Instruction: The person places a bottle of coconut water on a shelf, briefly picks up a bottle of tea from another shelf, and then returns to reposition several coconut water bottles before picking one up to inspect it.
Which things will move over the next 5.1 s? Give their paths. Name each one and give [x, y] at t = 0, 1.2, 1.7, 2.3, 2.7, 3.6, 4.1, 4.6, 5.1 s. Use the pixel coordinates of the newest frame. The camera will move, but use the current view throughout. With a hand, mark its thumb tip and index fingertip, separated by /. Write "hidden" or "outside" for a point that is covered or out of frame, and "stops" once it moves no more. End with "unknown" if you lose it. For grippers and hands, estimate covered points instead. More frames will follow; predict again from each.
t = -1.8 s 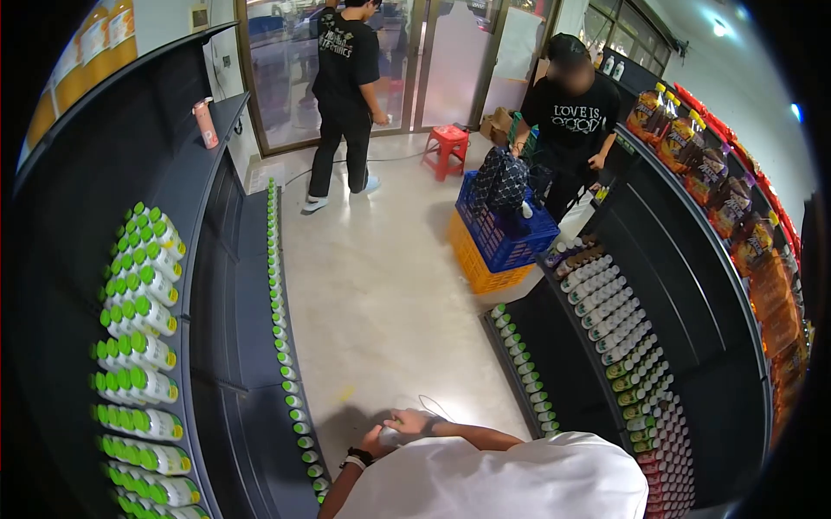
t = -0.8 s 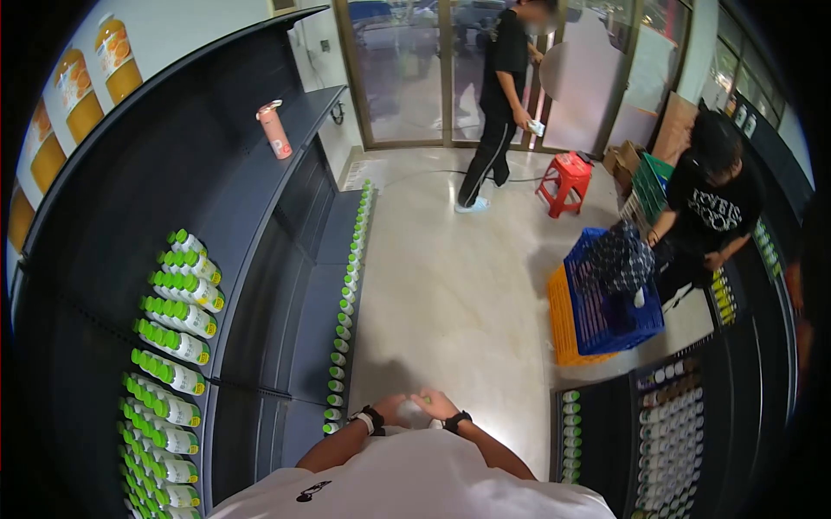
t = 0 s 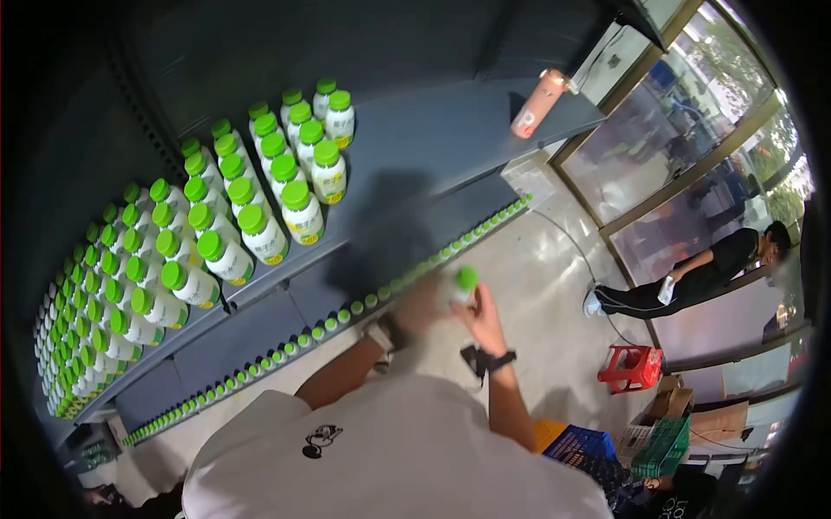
white coconut water bottle with green cap: [462, 285] [365, 133] [360, 128] [357, 136] [357, 140] hidden hidden hidden hidden
left hand: [453, 314]/[449, 282] [383, 175]/[358, 159] [376, 178]/[357, 160] [381, 185]/[362, 166] [366, 307]/[359, 300] [425, 471]/[426, 468] [377, 469]/[381, 468] [327, 508]/[327, 506] [323, 504]/[327, 502]
right hand: [453, 306]/[464, 282] [363, 158]/[358, 135] [357, 156]/[355, 133] [354, 162]/[348, 136] [400, 175]/[400, 153] [328, 421]/[325, 413] [280, 437]/[279, 434] [265, 451]/[265, 445] [234, 467]/[235, 460]

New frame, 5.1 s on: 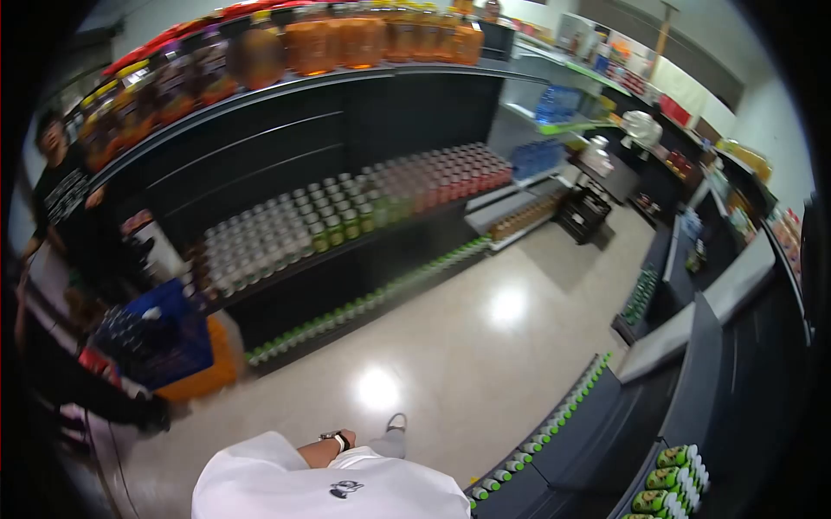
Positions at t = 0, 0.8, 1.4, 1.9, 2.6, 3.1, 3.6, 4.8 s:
white coconut water bottle with green cap: hidden hidden hidden [454, 42] [454, 42] [454, 42] [454, 33] [558, 66]
left hand: [354, 445]/[351, 443] [386, 388]/[380, 390] [496, 294]/[493, 294] [463, 275]/[459, 279] [515, 83]/[514, 77] [512, 28]/[501, 23] [473, 39]/[461, 35] [562, 74]/[558, 58]
right hand: [449, 481]/[449, 487] [496, 411]/[494, 418] [532, 338]/[531, 341] [540, 295]/[538, 301] [529, 80]/[525, 74] [491, 31]/[484, 24] [459, 36]/[454, 29] [574, 71]/[571, 51]

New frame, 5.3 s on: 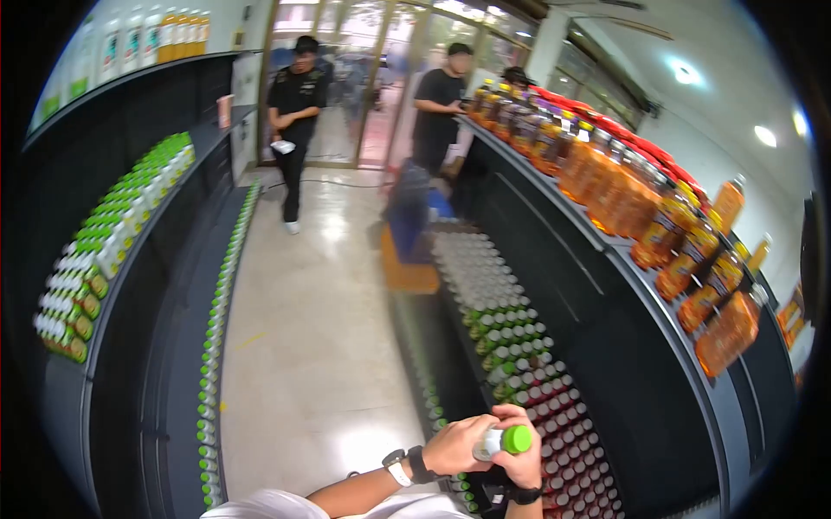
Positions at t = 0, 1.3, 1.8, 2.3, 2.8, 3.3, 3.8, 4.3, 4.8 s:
white coconut water bottle with green cap: [501, 442] [312, 347] [314, 320] [294, 304] [259, 272] [258, 257] [265, 219] [274, 215] [267, 202]
left hand: [495, 459]/[499, 425] [322, 362]/[314, 340] [321, 334]/[315, 315] [299, 318]/[294, 303] [268, 286]/[263, 278] [266, 264]/[259, 256] [273, 221]/[267, 218] [280, 219]/[272, 215] [275, 207]/[263, 207]
right hand: [488, 459]/[498, 428] [304, 342]/[303, 342] [308, 312]/[306, 313] [287, 298]/[286, 301] [254, 272]/[254, 277] [256, 262]/[255, 266] [262, 226]/[261, 229] [271, 221]/[269, 224] [264, 211]/[262, 215]

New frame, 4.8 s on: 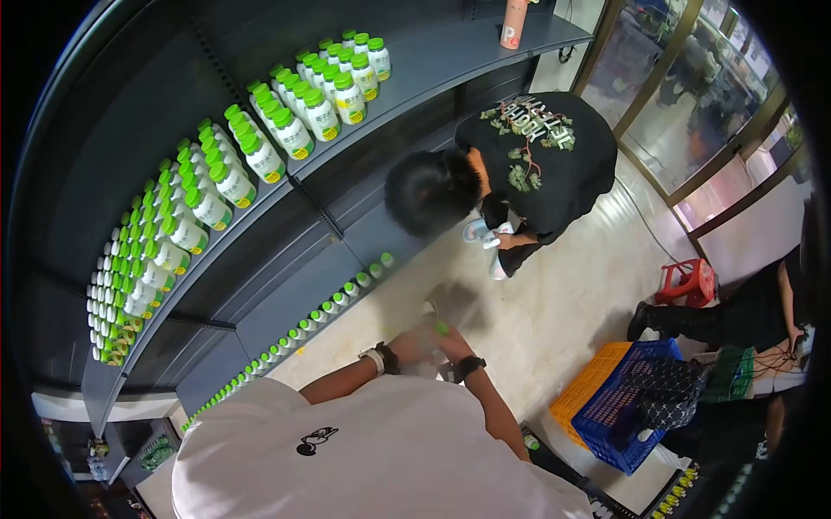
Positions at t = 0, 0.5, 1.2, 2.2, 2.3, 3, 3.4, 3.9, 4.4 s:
white coconut water bottle with green cap: [438, 332] [433, 214] [389, 123] [387, 67] stops
left hand: [436, 360]/[433, 324] [446, 236]/[432, 205] [402, 142]/[379, 117] [390, 94]/[387, 78] [389, 98]/[386, 80] [385, 155]/[382, 141] [382, 252]/[380, 243] [382, 311]/[383, 313] [359, 374]/[356, 374]
right hand: [429, 331]/[427, 324] [440, 233]/[444, 209] [393, 151]/[401, 119] [389, 84]/[397, 67] [387, 84]/[398, 67] [426, 115]/[435, 97] [444, 232]/[443, 231] [506, 347]/[506, 349] [487, 409]/[486, 410]

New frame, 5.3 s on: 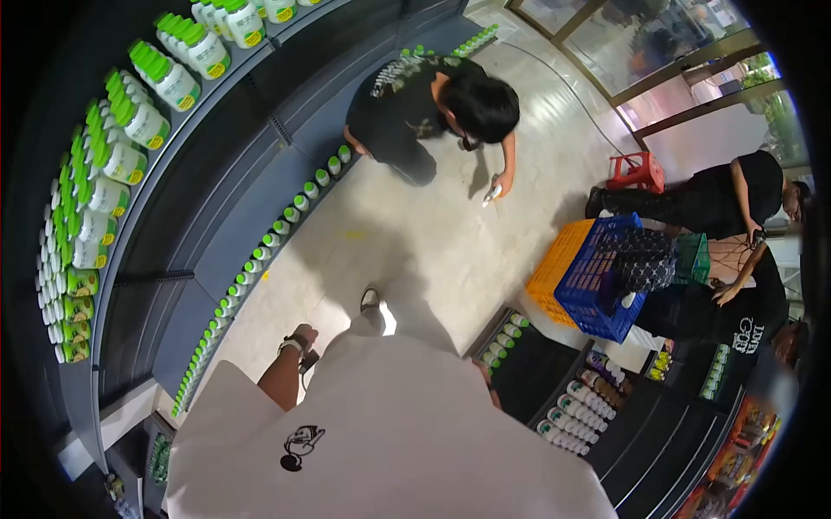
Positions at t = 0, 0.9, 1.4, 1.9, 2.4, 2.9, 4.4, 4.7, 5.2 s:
left hand: [313, 336]/[313, 337] [317, 399]/[315, 394] [336, 323]/[336, 315] [343, 371]/[343, 380] [347, 350]/[347, 350] [354, 352]/[353, 351] [372, 327]/[372, 328] [370, 296]/[372, 299] [375, 204]/[373, 201]
right hand: [467, 361]/[465, 362] [480, 310]/[478, 310] [485, 332]/[485, 332] [489, 334]/[486, 337] [485, 325]/[482, 329] [489, 328]/[487, 334] [488, 310]/[487, 313] [497, 275]/[496, 276] [469, 66]/[466, 59]

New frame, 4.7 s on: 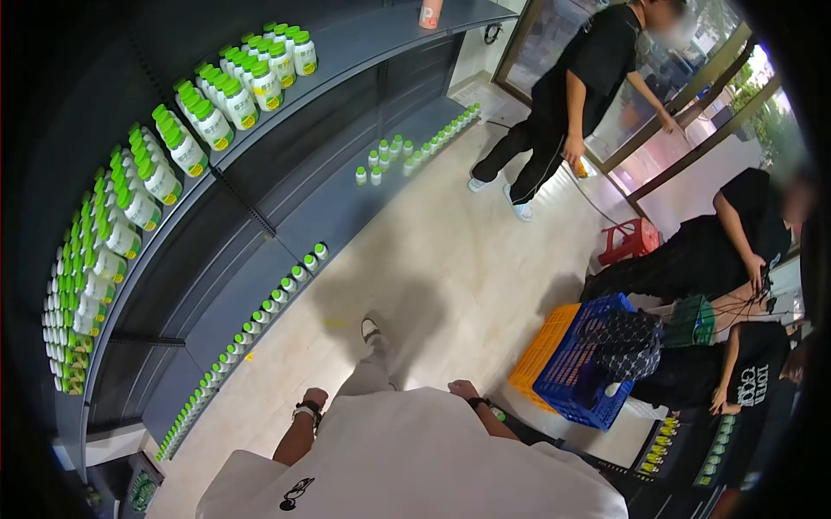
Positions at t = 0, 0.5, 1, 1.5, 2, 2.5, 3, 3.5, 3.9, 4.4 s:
white coconut water bottle with green cap: [304, 54] [304, 54] [304, 54] [301, 57] [314, 76] [339, 299] [357, 399] [347, 451] [318, 486] [308, 495]
left hand: [323, 396]/[326, 399] [322, 317]/[322, 314] [319, 243]/[319, 237] [327, 76]/[326, 69] [329, 86]/[305, 73] [350, 300]/[326, 301] [367, 406]/[351, 411] [352, 455]/[346, 462] [318, 494]/[318, 500] [307, 507]/[303, 508]
right hand: [446, 385]/[447, 384] [405, 176]/[407, 166] [355, 110]/[357, 106] [300, 41]/[299, 26] [313, 57]/[310, 44] [327, 295]/[316, 287] [343, 414]/[340, 408] [336, 477]/[335, 468] [305, 508]/[305, 500] [293, 516]/[295, 508]

